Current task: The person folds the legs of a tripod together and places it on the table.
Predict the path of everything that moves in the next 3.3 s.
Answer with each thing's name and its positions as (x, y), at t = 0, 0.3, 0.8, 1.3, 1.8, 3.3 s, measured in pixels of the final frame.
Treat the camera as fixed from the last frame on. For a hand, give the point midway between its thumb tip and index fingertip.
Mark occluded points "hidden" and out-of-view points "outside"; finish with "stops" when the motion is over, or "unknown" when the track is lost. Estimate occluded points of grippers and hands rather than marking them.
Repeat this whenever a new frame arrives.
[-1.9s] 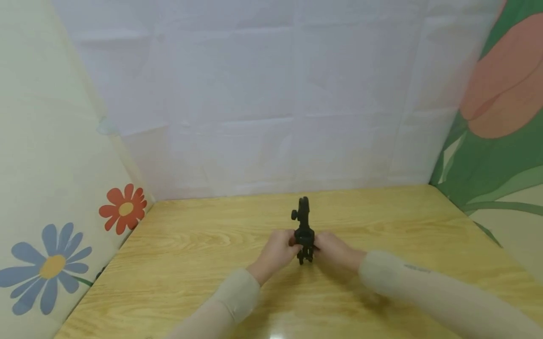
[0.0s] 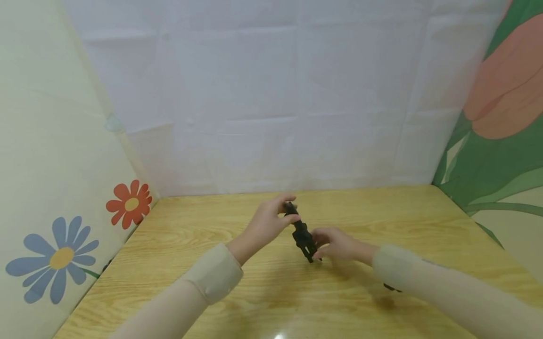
black mini tripod: (301, 234) (304, 233) (308, 236) (309, 238) (310, 239) (307, 246)
left hand: (290, 207) (287, 220) (276, 233) (275, 239) (276, 243) (274, 252)
right hand: (300, 248) (308, 248) (319, 242) (321, 238) (323, 236) (320, 246)

